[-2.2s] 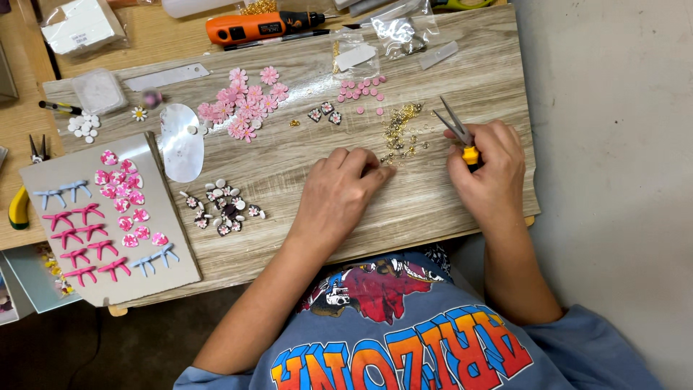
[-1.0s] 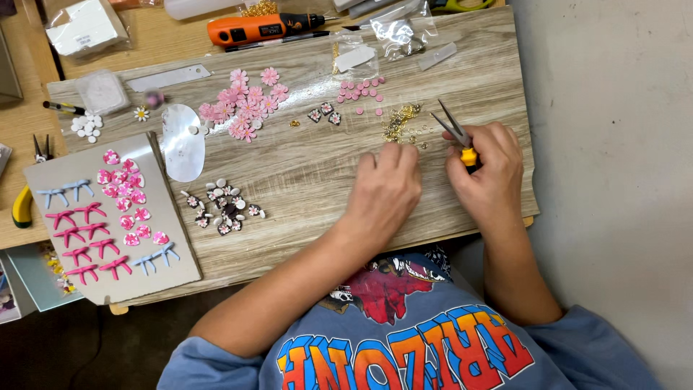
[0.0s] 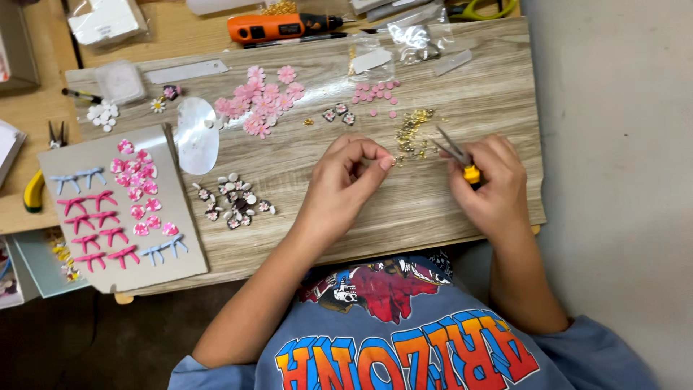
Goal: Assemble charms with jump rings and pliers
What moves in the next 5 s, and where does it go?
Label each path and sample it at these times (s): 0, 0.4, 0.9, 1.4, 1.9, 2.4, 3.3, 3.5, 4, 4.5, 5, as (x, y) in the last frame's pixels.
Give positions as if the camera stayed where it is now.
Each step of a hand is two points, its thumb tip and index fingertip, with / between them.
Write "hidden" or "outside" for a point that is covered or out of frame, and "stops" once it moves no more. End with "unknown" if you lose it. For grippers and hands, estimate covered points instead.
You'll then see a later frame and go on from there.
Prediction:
yellow-handled needle-nose pliers: (467, 166) (414, 198) (387, 203) (369, 207) (375, 213) (381, 210) (412, 191) (407, 179) (389, 156) (389, 191) (372, 212)
dark charm with pink flower: (329, 115) (329, 115) (329, 115) (329, 115) (329, 115) (329, 115) (329, 115) hidden hidden hidden (318, 183)
tiny metal jump ring: (393, 161) (361, 180) (337, 184) (336, 173) (329, 186) (343, 184) (388, 145) (380, 135) (358, 115) (359, 151) (340, 171)
left hand: (389, 162)/(387, 162) (349, 183)/(351, 183) (318, 190)/(319, 190) (312, 189)/(312, 183) (304, 199)/(302, 197) (323, 200)/(330, 195) (337, 171)/(322, 178) (324, 137)/(315, 125) (326, 128)/(322, 120) (326, 208)/(335, 199) (310, 191)/(310, 169)
right hand: (449, 164)/(445, 155) (393, 200)/(389, 199) (365, 209)/(363, 208) (342, 211)/(341, 215) (351, 219)/(356, 229) (357, 215)/(370, 230) (391, 201)/(397, 217) (387, 191)/(393, 204) (370, 168)/(375, 186) (370, 204)/(376, 219) (351, 226)/(359, 241)

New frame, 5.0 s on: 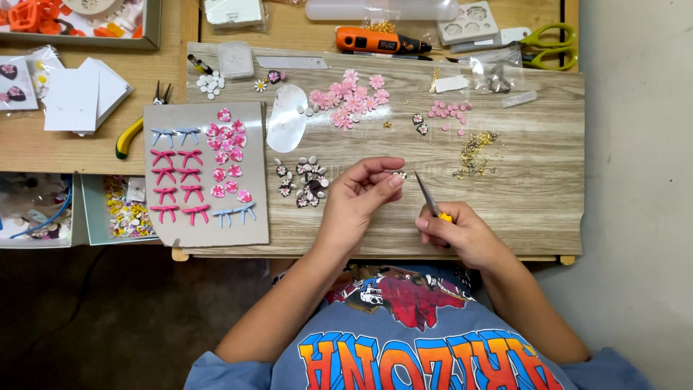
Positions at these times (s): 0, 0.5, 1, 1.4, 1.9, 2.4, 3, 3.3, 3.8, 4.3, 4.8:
yellow-handled needle-nose pliers: (437, 212) (436, 217) (436, 219) (437, 215) (435, 220) (446, 213) (432, 208) (423, 195) (380, 142) (387, 142) (443, 197)
dark charm with pink flower: (400, 175) (406, 177) (408, 183) (405, 184) (412, 186) (419, 188) (402, 192) (390, 184) (341, 130) (346, 131) (414, 178)
small white round stud: (300, 108) (300, 108) (300, 108) (300, 108) (300, 108) (300, 108) (300, 108) (300, 108) (329, 123) (360, 139) (393, 156)
left hand: (399, 178)/(398, 161) (404, 177)/(407, 162) (402, 182)/(409, 173) (397, 183)/(402, 180) (402, 192)/(409, 191) (404, 179)/(424, 171) (400, 188)/(404, 172) (370, 181)/(375, 168) (291, 112)/(291, 105) (303, 105)/(299, 108) (386, 156)/(398, 148)
right hand: (416, 222)/(420, 238) (416, 226)/(422, 243) (421, 232)/(430, 255) (415, 217)/(419, 234) (417, 220)/(435, 235) (426, 210)/(435, 227) (410, 204)/(423, 217) (402, 193)/(415, 205) (369, 149)/(375, 151) (372, 145)/(380, 150) (423, 194)/(437, 209)

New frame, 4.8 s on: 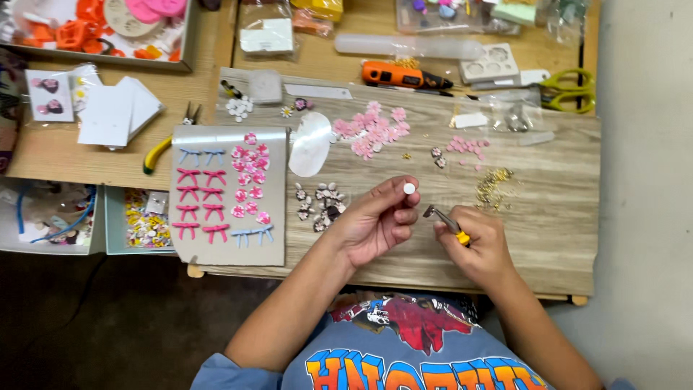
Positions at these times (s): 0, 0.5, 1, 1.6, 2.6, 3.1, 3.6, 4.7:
yellow-handled needle-nose pliers: (457, 232) (463, 244) (441, 253) (443, 255) (454, 246) (457, 249) (453, 250) (461, 249)
dark charm with pink flower: (429, 211) (437, 226) (403, 253) (407, 257) (426, 238) (441, 235) (446, 236) (444, 247)
small white round stud: (409, 188) (424, 198) (408, 192) (407, 191) (413, 195) (439, 218) (446, 224) (440, 242)
left hand: (404, 189)/(415, 182) (420, 196)/(427, 191) (405, 194)/(413, 192) (404, 195)/(412, 189) (408, 196)/(420, 192) (440, 218)/(447, 204) (447, 229)/(450, 208) (447, 248)/(443, 234)
right hand: (437, 227)/(450, 243) (439, 234)/(449, 253) (419, 241)/(423, 244) (420, 242)/(424, 249) (433, 238)/(439, 245) (431, 245)/(438, 265) (430, 254)/(433, 269) (439, 240)/(442, 244)

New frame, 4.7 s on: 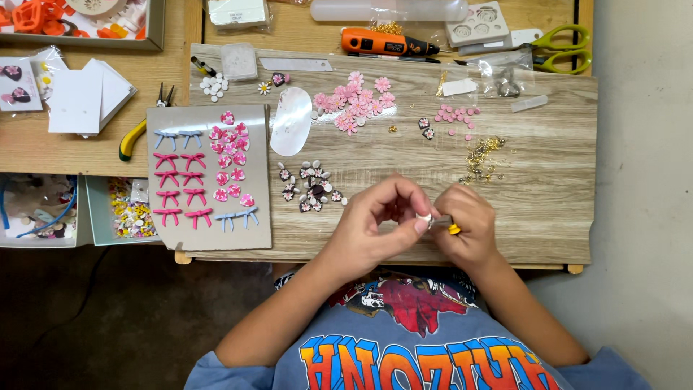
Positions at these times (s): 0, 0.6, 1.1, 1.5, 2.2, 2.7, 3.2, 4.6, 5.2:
yellow-handled needle-nose pliers: (449, 224) (461, 219) (459, 220) (457, 221) (456, 221) (449, 219) (447, 218) (446, 213) (453, 209)
dark charm with pink flower: (430, 222) (414, 220) (410, 220) (415, 221) (419, 209) (420, 197) (420, 194) (405, 189) (394, 186)
small white round stud: (423, 217) (413, 218) (409, 217) (411, 215) (414, 212) (416, 199) (415, 197) (401, 181) (395, 177)
left hand: (430, 222)/(426, 208) (416, 227)/(417, 216) (412, 223)/(412, 215) (408, 222)/(410, 212) (410, 220)/(410, 209) (412, 210)/(410, 202) (410, 206)/(408, 200) (400, 187)/(408, 173) (390, 179)/(402, 164)
right hand: (427, 216)/(430, 220) (440, 209)/(450, 211) (441, 209)/(449, 214) (439, 211)/(447, 216) (438, 210)/(448, 216) (431, 208)/(438, 217) (428, 207)/(434, 219) (427, 204)/(429, 208) (435, 201)/(439, 210)

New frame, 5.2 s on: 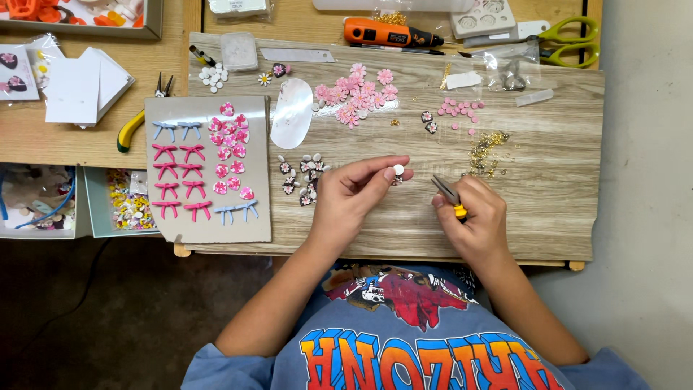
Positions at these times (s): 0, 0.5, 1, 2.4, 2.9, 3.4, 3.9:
yellow-handled needle-nose pliers: (456, 204) (453, 203) (448, 201) (392, 190) (405, 184) (480, 170) (538, 184)
left hand: (393, 172)/(406, 157) (388, 168)/(401, 154) (378, 164)/(394, 151) (280, 171)/(276, 165) (318, 166)/(314, 163) (423, 161)/(424, 155) (475, 165)/(476, 161)
right hand: (438, 195)/(441, 205) (435, 195)/(441, 205) (431, 196)/(438, 204) (383, 197)/(396, 198) (395, 189)/(403, 188) (466, 173)/(477, 172) (523, 182)/(535, 185)

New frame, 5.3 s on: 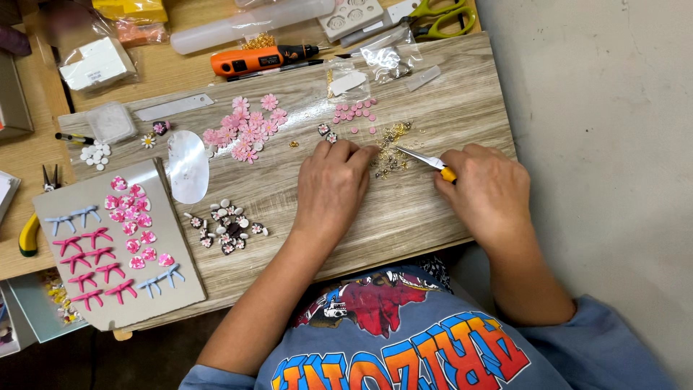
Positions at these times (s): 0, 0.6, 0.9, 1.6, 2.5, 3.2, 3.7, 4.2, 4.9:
yellow-handled needle-nose pliers: (442, 168) (435, 169) (438, 164) (429, 171) (427, 185) (405, 199) (400, 216) (384, 201) (377, 208)
tiny metal jump ring: hidden hidden hidden hidden (370, 172) (350, 183) (353, 196) (340, 185) (343, 183)
left hand: (364, 165)/(373, 156) (367, 166)/(376, 161) (366, 170)/(373, 166) (364, 166)/(367, 162) (367, 173)/(372, 166) (344, 184)/(334, 153) (343, 199)/(343, 189) (332, 189)/(335, 183) (336, 193)/(335, 182)
right hand: (438, 181)/(446, 172) (433, 182)/(439, 169) (434, 178)/(442, 167) (427, 183)/(434, 172) (418, 191)/(420, 182) (385, 202)/(386, 195) (383, 231)/(385, 239) (364, 206)/(360, 197) (357, 214)/(352, 207)

